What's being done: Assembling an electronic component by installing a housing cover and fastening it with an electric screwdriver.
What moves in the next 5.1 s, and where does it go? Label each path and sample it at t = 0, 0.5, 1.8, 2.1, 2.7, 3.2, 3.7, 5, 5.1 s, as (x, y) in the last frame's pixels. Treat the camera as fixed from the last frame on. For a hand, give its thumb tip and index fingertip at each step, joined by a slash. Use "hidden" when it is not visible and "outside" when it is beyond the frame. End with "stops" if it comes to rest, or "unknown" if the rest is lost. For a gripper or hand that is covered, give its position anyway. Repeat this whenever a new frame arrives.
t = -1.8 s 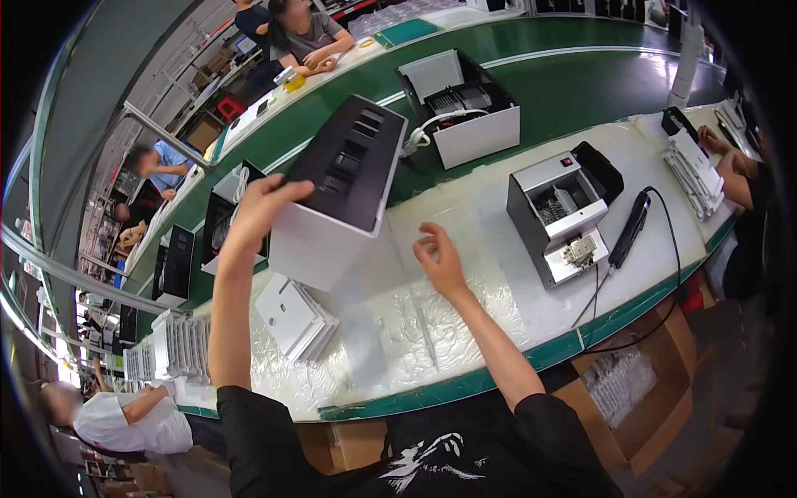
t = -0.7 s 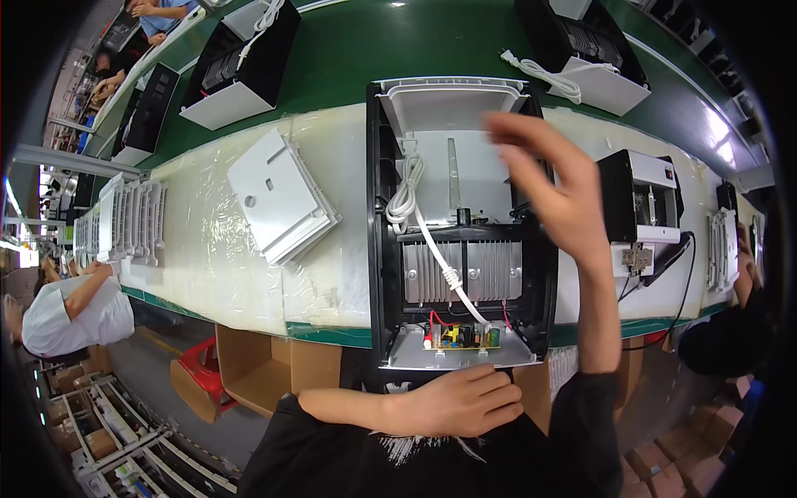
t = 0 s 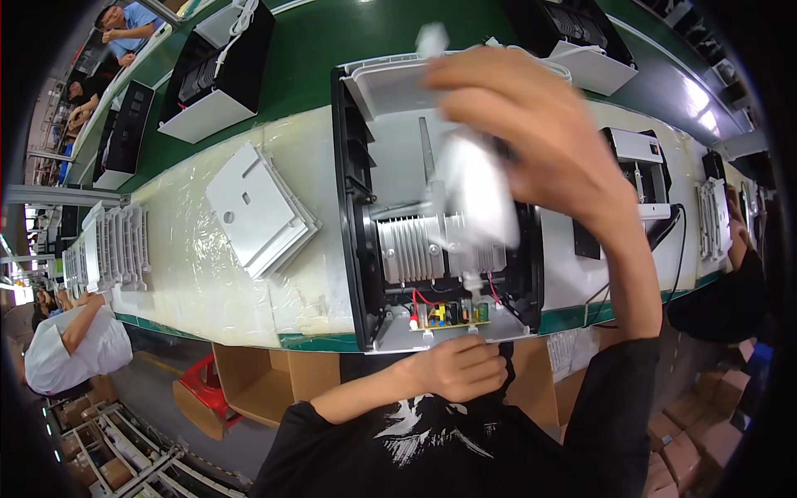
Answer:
black and white appliance housing: (436, 212) (444, 198) stops
white power cord: (473, 193) (629, 362) (561, 320) (561, 325) (546, 327) stops
white plastic cover panel: (252, 205) (252, 205) (252, 205) (252, 205) (252, 205) (258, 194) (265, 196) (435, 145) (435, 145)
left hand: (495, 370)/(500, 367) (527, 296)/(543, 274) (511, 322)/(515, 312) (511, 326)/(519, 314) (295, 219)/(251, 190) (297, 245)/(276, 204) (276, 234)/(253, 218) (341, 147)/(308, 96) (341, 146)/(309, 95)
right hand: (471, 139)/(461, 110) (656, 305)/(671, 315) (534, 322)/(548, 331) (539, 321)/(554, 335) (580, 278)/(571, 291) (577, 276)/(573, 288) (575, 275)/(576, 286) (499, 177)/(515, 158) (498, 176)/(513, 156)

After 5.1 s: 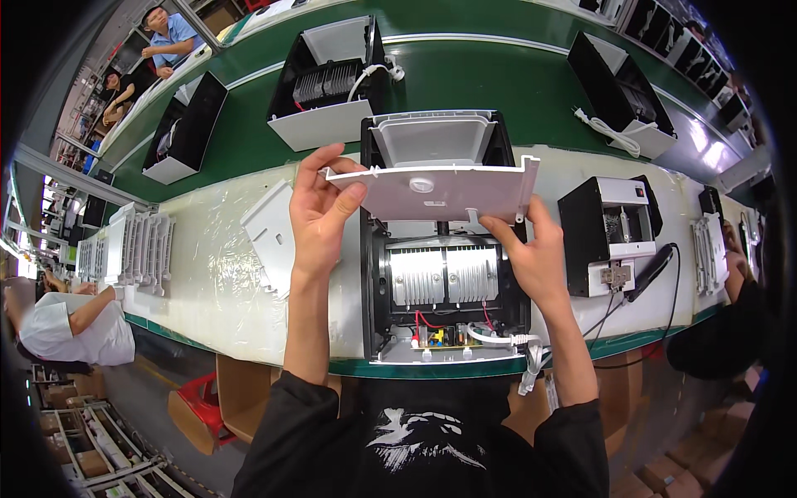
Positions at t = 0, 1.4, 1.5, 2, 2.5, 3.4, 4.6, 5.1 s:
white plastic cover panel: (436, 194) (456, 214) (456, 214) (454, 219) (460, 214) hidden (451, 217) (449, 216)
black electric screwdriver: (650, 273) (650, 273) (650, 273) (658, 265) (726, 336) (715, 334) (707, 213) (711, 457)
left hand: (361, 189)/(339, 145) (407, 226)/(418, 193) (419, 227)/(433, 196) (418, 229)/(442, 213) (412, 217)/(428, 201) unknown
right hand: (488, 221)/(503, 205) (538, 232)/(559, 194) (572, 240)/(588, 210) (642, 265)/(654, 282) (727, 327)/(738, 306) (734, 388)/(723, 307) (730, 191)/(708, 171) unknown

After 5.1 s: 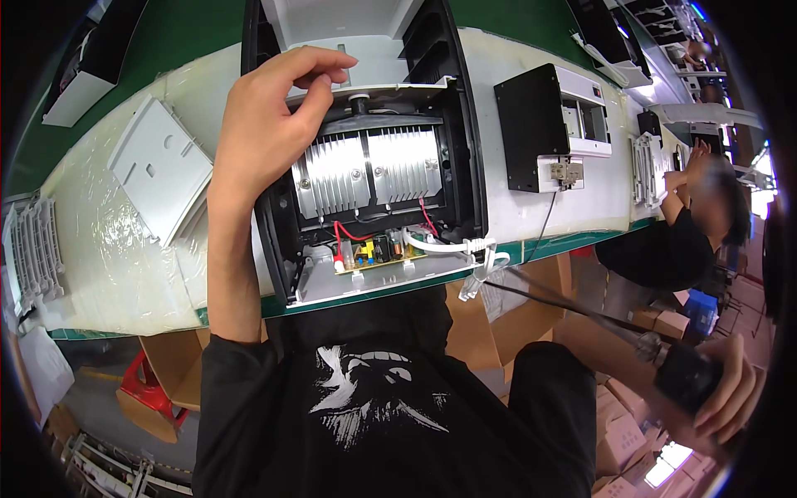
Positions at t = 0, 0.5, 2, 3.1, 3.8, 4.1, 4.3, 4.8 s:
black and white appliance housing: (364, 131) (364, 131) (364, 131) (364, 131) (364, 131) (364, 131) (358, 131) (400, 135)
white plastic cover panel: (371, 88) hidden (356, 92) (358, 92) (372, 90) (366, 91) (394, 101) (394, 101)
black electric screwdriver: (691, 380) (602, 377) (578, 335) (694, 347) (689, 197) (673, 115) (695, 185) (653, 400)
right hand: (717, 446)/(727, 413) (601, 482)/(701, 354) (587, 451)/(669, 309) (700, 414)/(707, 357) (732, 234)/(702, 159) (700, 105)/(667, 92) (734, 197)/(707, 154) (679, 482)/(674, 475)

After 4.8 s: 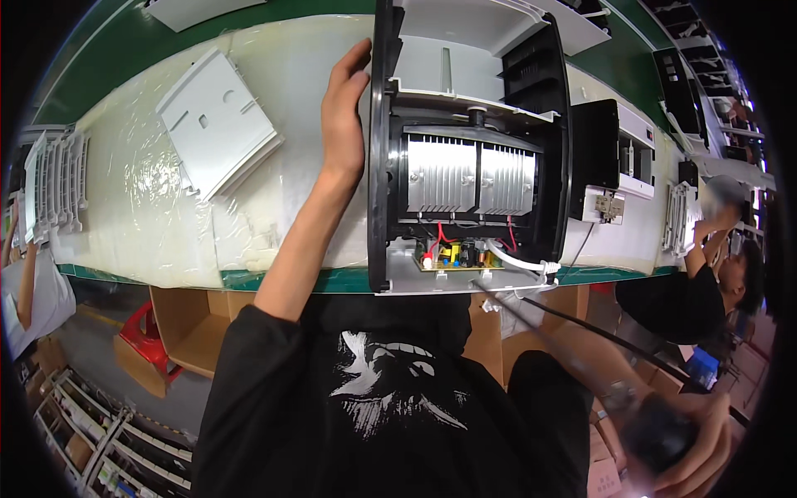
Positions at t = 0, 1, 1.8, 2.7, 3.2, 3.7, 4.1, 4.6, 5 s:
black and white appliance housing: (471, 139) (476, 145) (465, 138) (447, 146) (427, 140) (439, 136) (465, 136) (463, 138) (457, 136)
black electric screwdriver: (658, 433) (470, 390) (464, 377) (684, 390) (705, 331) (711, 197) (748, 304) hidden (735, 135)
left hand: (362, 71)/(371, 44) (374, 45)/(383, 31) (379, 57)/(376, 37) (349, 63)/(357, 48) (346, 71)/(354, 64) (323, 119)/(336, 99) (383, 137)/(362, 73) (381, 206)/(357, 101) (381, 203)/(353, 108)
right hand: outside (468, 438)/(446, 426) (414, 395)/(435, 407) (668, 461)/(705, 381) (705, 377)/(717, 302) (732, 195)/(718, 184) unknown

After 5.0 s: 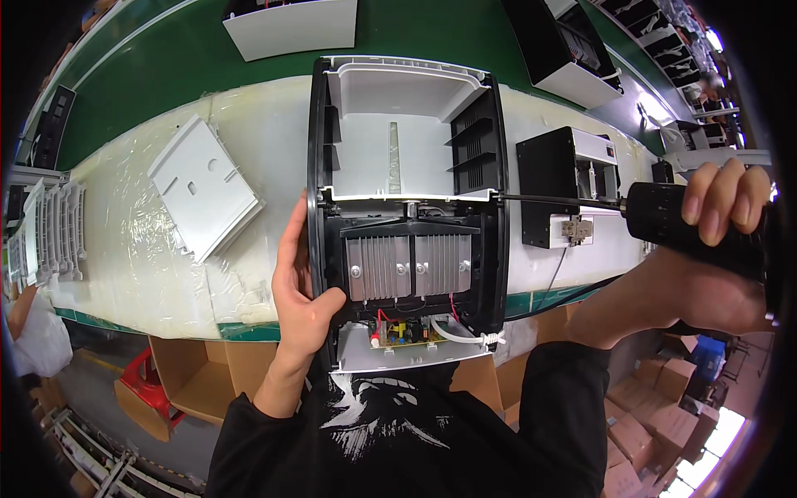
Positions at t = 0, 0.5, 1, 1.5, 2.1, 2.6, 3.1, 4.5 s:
black electric screwdriver: (700, 224) (636, 185) (629, 190) (617, 196) (607, 197) (614, 195) (700, 318) (718, 247)
left hand: (333, 288)/(308, 201) (329, 291)/(300, 204) (327, 291)/(300, 204) (314, 302)/(295, 206) (317, 301)/(294, 206) (320, 296)/(296, 200) (323, 292)/(301, 197) (325, 282)/(300, 186)

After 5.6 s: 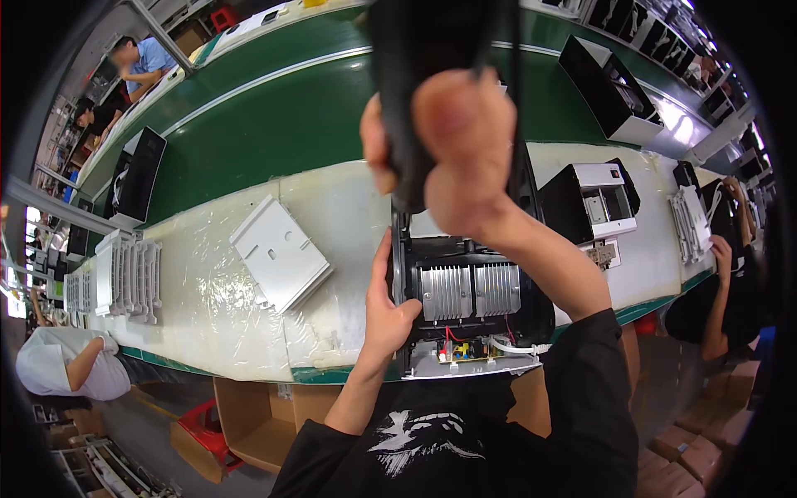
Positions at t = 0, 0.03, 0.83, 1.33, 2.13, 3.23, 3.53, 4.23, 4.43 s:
black and white appliance housing: (467, 255) (467, 255) (452, 238) (456, 247) (454, 255) (458, 277) (454, 260) stops
black electric screwdriver: (423, 62) (411, 65) (333, 135) (353, 134) (333, 155) (398, 55) (625, 144) (686, 281) (697, 309)
left hand: (413, 301)/(395, 232) (412, 303)/(394, 233) (398, 321)/(388, 266) (398, 323)/(391, 275) (397, 326)/(389, 277) (402, 315)/(385, 249) (398, 313)/(382, 243) (337, 283)/(310, 260) (392, 332)/(367, 284)
right hand: (459, 71)/(381, 75) (429, 84)/(372, 66) (348, 223)/(360, 104) (368, 218)/(369, 114) (351, 232)/(348, 135) (422, 134)/(375, 83) (729, 151)/(656, 76) (763, 302)/(729, 266) (758, 330)/(736, 304)

